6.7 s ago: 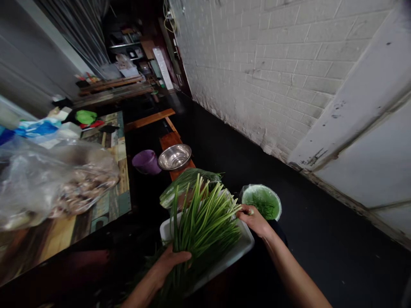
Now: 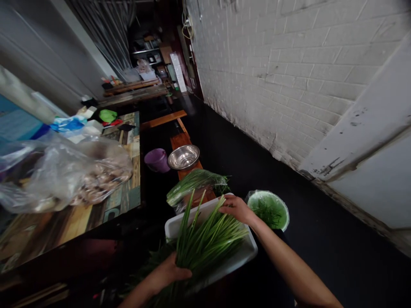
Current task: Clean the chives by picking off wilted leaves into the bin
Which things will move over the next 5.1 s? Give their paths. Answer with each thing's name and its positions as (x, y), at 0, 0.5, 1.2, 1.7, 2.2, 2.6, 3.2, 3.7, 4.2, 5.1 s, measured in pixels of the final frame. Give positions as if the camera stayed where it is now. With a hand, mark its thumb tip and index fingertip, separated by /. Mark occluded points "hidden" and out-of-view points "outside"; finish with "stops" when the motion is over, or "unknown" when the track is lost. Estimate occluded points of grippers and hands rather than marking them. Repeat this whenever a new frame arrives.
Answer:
loose bunch of chives: (199, 248) (198, 248) (192, 247) (192, 247) (191, 246) (191, 247) (192, 245) (192, 243) (188, 253) (183, 255)
left hand: (190, 274)/(193, 255) (187, 276)/(194, 258) (180, 262)/(183, 264) (180, 263)/(180, 270) (180, 261)/(181, 271) (182, 265)/(184, 266) unknown
right hand: (218, 209)/(221, 211) (230, 198)/(227, 196) (226, 213)/(228, 215) (230, 204)/(227, 205) (230, 207)/(230, 204) (222, 216)/(222, 213) (251, 193)/(251, 193) (274, 210)/(277, 206) (266, 223)/(266, 220) (227, 205)/(227, 206)

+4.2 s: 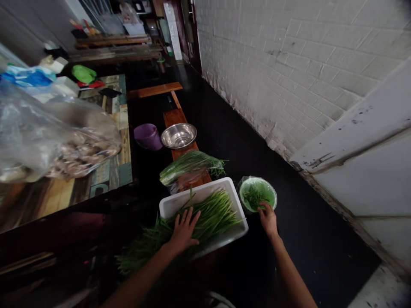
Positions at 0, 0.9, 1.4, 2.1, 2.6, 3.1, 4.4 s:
loose bunch of chives: (183, 229) (177, 231) (179, 232) (179, 233) stops
left hand: (195, 242)/(199, 212) (204, 227)/(207, 210) (211, 222)/(214, 206) (214, 233)/(218, 215) (216, 230)/(219, 215) stops
right hand: (259, 207)/(259, 205) (223, 188)/(222, 189) (254, 185)/(253, 187) (221, 196)/(218, 197) (216, 196)/(214, 199) (214, 200)/(213, 204) (217, 202)/(216, 206)

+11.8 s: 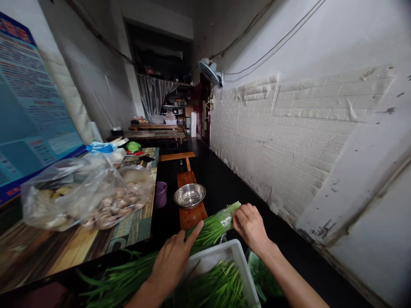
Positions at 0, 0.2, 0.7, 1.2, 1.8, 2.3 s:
taped bunch of chives: (180, 248) (179, 246) (180, 245) (183, 248) (165, 287) (185, 293)
clear tape strip: (225, 220) (225, 217) (235, 229) (235, 237) (260, 226) hidden
left hand: (175, 250)/(200, 222) (171, 249)/(198, 222) (171, 245)/(206, 230) (166, 250)/(197, 231) (148, 285)/(180, 252) outside/(188, 273)
right hand: (237, 214)/(235, 220) (243, 211)/(241, 214) (237, 203)/(239, 209) (236, 248)/(243, 251) (287, 207)/(282, 211) unknown

